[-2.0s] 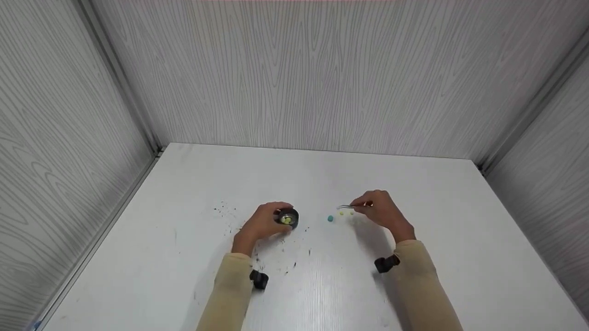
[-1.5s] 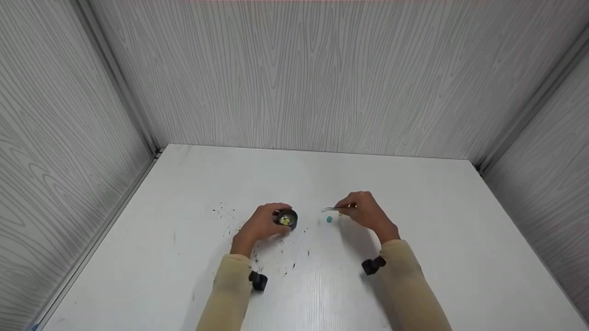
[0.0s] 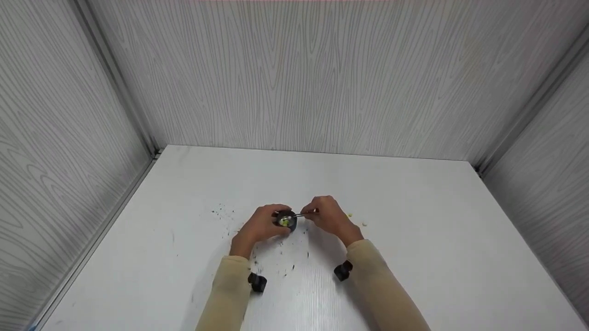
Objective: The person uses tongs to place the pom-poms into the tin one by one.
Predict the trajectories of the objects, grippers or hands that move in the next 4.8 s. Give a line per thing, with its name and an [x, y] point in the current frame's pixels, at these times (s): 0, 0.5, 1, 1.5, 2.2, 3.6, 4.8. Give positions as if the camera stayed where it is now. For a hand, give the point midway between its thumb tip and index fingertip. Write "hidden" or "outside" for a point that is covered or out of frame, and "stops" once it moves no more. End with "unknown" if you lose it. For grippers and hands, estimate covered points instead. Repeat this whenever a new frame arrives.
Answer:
metal tweezers: [304, 214] [299, 215] [300, 215] [320, 209] [344, 209] [355, 213] [350, 209]
right hand: [299, 210] [296, 210] [298, 210] [315, 206] [338, 206] [349, 210] [344, 207]

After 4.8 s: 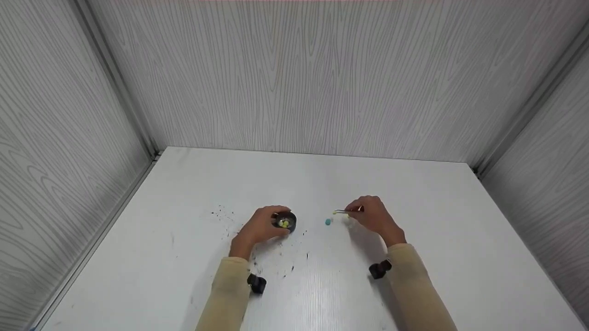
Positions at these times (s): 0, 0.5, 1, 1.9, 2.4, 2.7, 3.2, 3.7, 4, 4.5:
metal tweezers: [349, 211] [342, 209] [336, 210] [322, 209] [316, 210] [314, 210] [308, 211] [303, 213] [300, 215] [297, 216]
yellow pom-pom: [334, 214] [327, 212] [320, 212] [308, 212] [301, 213] [299, 213] [293, 213] [289, 217] [286, 220] hidden
right hand: [343, 208] [336, 208] [330, 207] [316, 206] [311, 206] [309, 206] [303, 207] [297, 210] [294, 210] [293, 211]

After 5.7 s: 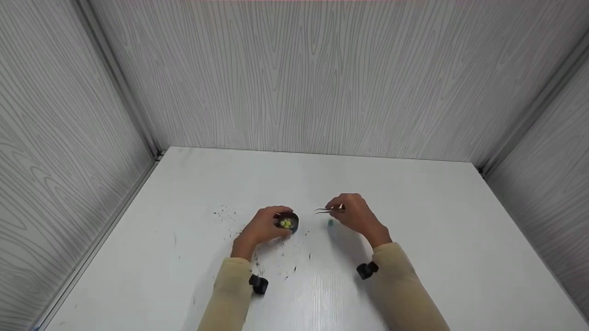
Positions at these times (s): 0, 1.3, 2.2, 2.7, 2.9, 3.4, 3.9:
metal tweezers: [330, 211] [369, 220] [370, 222] [367, 221] [366, 221] [358, 219] [348, 218]
white pom-pom: hidden [354, 227] [354, 227] [352, 226] [351, 225] [342, 226] [333, 223]
right hand: [324, 207] [363, 217] [364, 220] [364, 218] [363, 218] [355, 217] [345, 215]

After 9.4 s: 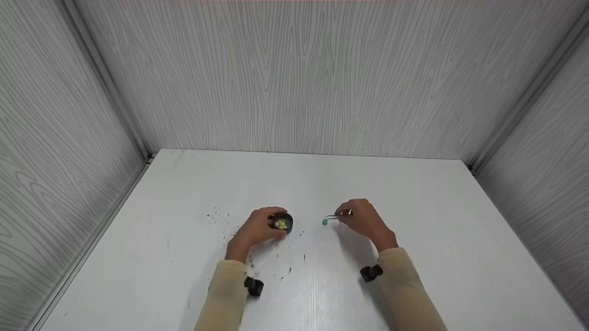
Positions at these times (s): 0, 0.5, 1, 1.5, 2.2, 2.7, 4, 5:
metal tweezers: [338, 216] [338, 217] [338, 217] [338, 217] [338, 217] [340, 219] [359, 212] [353, 210]
turquoise pom-pom: [325, 222] [325, 222] [325, 222] [325, 222] [325, 222] [327, 223] [345, 216] [336, 213]
right hand: [333, 213] [334, 213] [334, 213] [334, 215] [334, 214] [334, 217] [354, 209] [348, 208]

